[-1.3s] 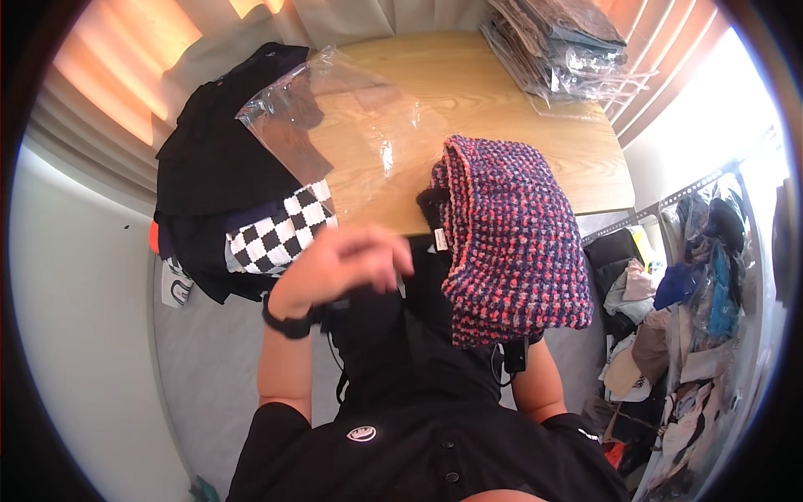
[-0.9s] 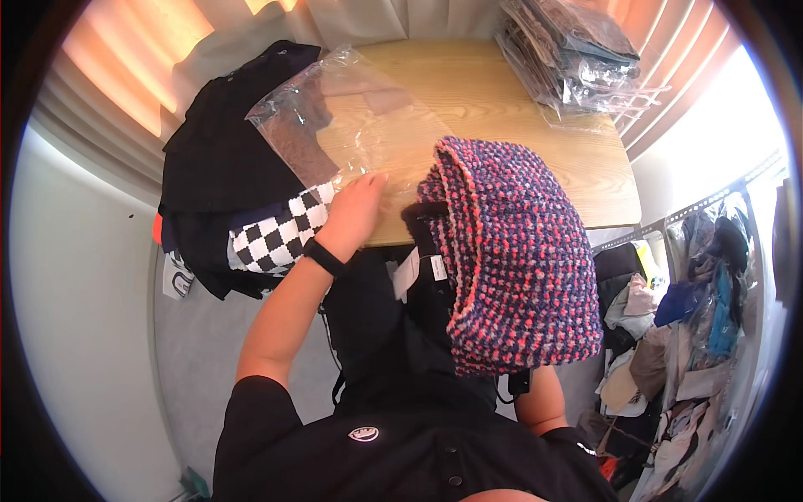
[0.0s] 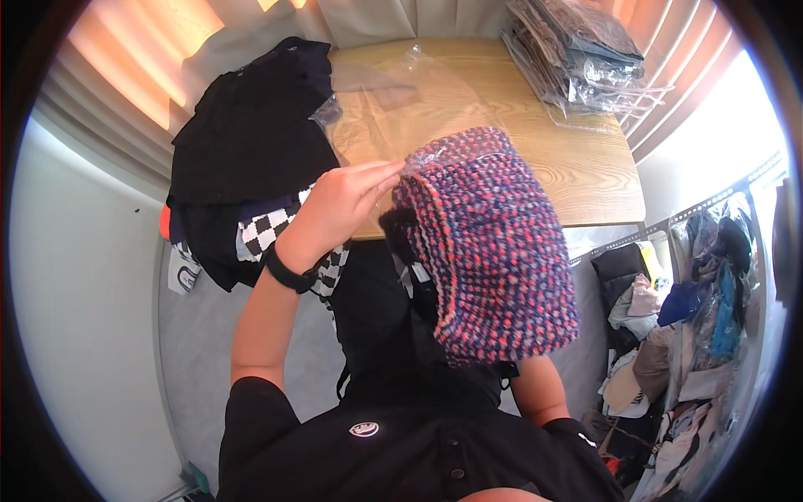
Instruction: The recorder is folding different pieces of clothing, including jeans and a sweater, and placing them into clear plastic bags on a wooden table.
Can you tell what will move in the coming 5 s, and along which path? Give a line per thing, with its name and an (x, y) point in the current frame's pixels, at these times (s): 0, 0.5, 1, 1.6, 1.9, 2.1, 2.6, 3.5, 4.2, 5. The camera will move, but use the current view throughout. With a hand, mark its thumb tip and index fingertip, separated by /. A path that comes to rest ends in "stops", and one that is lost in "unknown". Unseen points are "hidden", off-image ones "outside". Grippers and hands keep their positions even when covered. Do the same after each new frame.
pink and navy knit sweater: hidden hidden hidden hidden hidden (453, 203) (448, 183) (434, 153) (642, 5) (598, 9)
clear plastic bag: (404, 113) (405, 126) (447, 146) (438, 145) (427, 134) (432, 147) (429, 138) (427, 155) (633, 3) (593, 6)
left hand: (393, 180)/(403, 165) (429, 190)/(438, 177) (377, 207)/(386, 178) (382, 216)/(375, 205) (378, 215)/(383, 210) (382, 217)/(386, 212) (389, 238)/(391, 217) (393, 291)/(395, 260) (430, 236)/(434, 221) (430, 221)/(432, 216)

